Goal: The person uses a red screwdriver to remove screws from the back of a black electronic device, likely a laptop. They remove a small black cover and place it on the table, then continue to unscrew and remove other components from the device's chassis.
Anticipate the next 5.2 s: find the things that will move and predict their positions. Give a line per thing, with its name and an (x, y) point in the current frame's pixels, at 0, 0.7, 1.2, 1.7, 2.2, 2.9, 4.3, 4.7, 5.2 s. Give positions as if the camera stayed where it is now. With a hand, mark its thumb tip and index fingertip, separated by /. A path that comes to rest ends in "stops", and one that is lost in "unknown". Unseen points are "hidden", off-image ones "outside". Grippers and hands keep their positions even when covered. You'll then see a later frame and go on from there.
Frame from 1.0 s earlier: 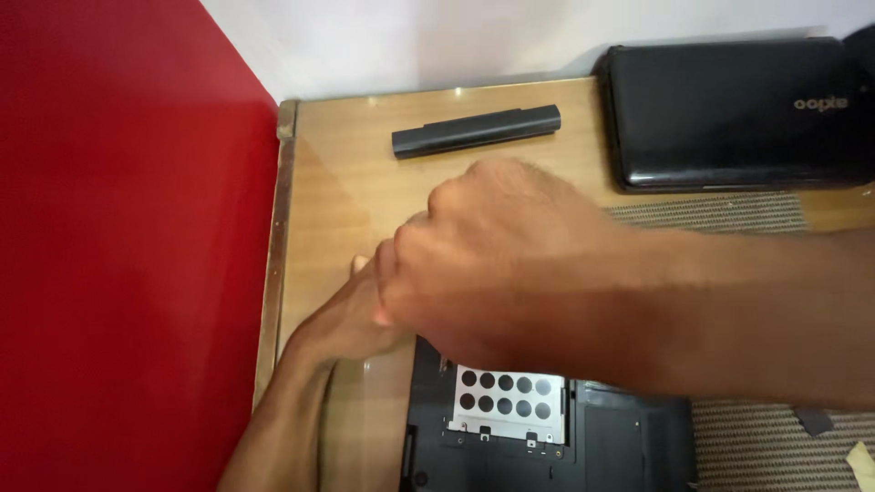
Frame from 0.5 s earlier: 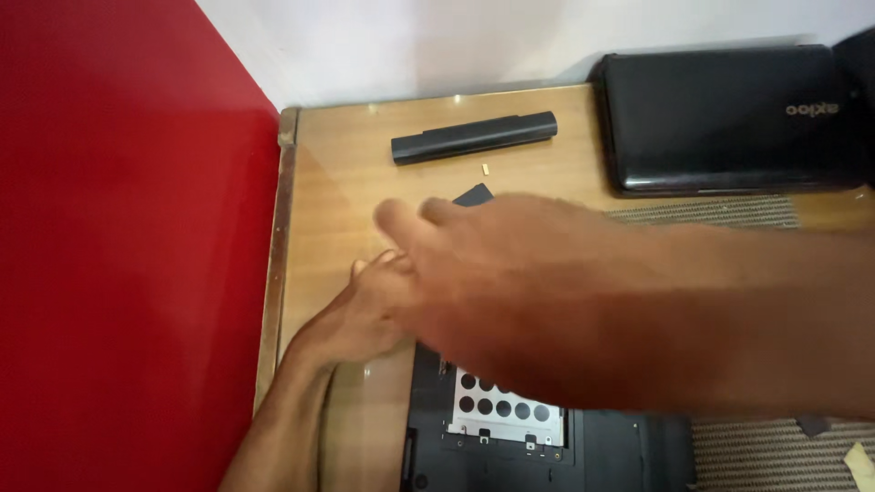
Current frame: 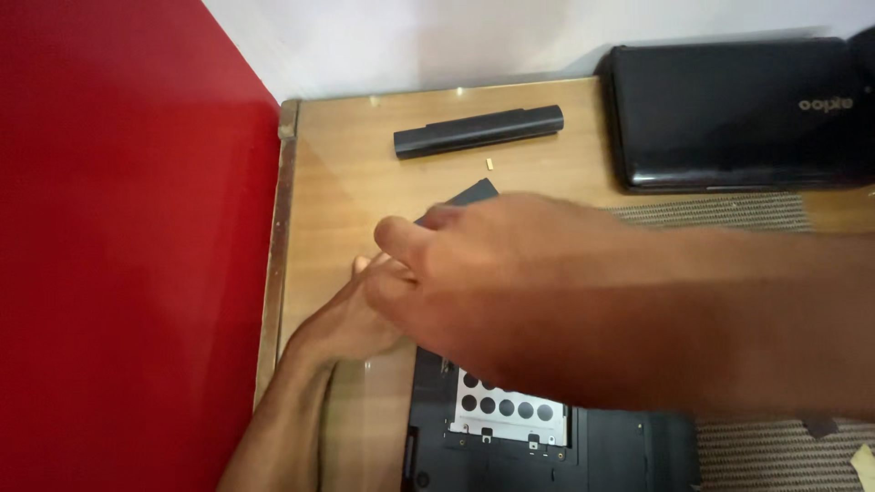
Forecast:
left hand: (425, 315)/(447, 294) (411, 306)/(446, 286) (436, 302)/(440, 282) (421, 309)/(426, 301) (430, 311)/(434, 306) (426, 310)/(443, 271) (408, 321)/(443, 312) (411, 315)/(407, 320) (409, 317)/(403, 319)
right hand: (464, 319)/(400, 299) (483, 311)/(401, 302) (470, 302)/(415, 287) (450, 287)/(443, 296) (410, 322)/(481, 292) (463, 307)/(387, 301) (439, 282)/(464, 286) (417, 328)/(440, 310) (456, 307)/(448, 316)

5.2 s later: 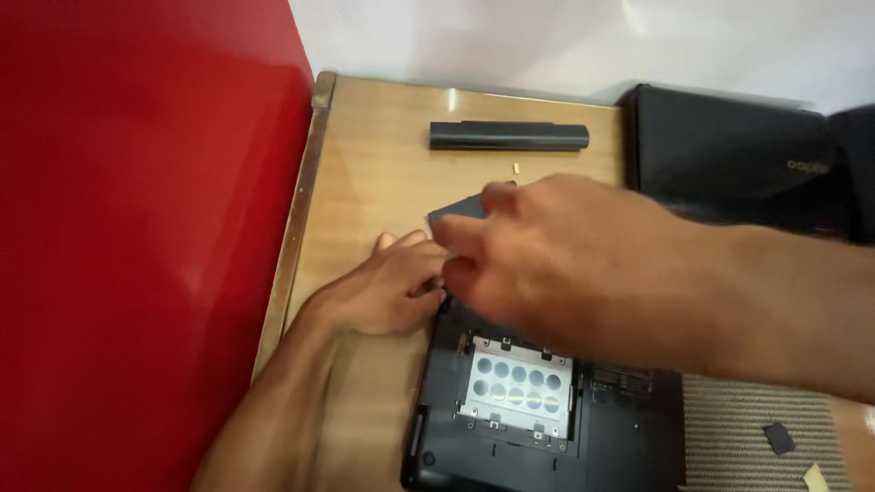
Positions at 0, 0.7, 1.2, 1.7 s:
red screwdriver: hidden (652, 249) (651, 276) (727, 327)
small black cover panel: (474, 213) (474, 213) (500, 220) (491, 234)
left hand: (430, 300)/(425, 301) (454, 290)/(478, 276) (522, 249)/(518, 242) (506, 236)/(502, 228)
right hand: (507, 286)/(497, 295) (711, 284)/(715, 270) (680, 320)/(690, 301) (535, 303)/(529, 291)

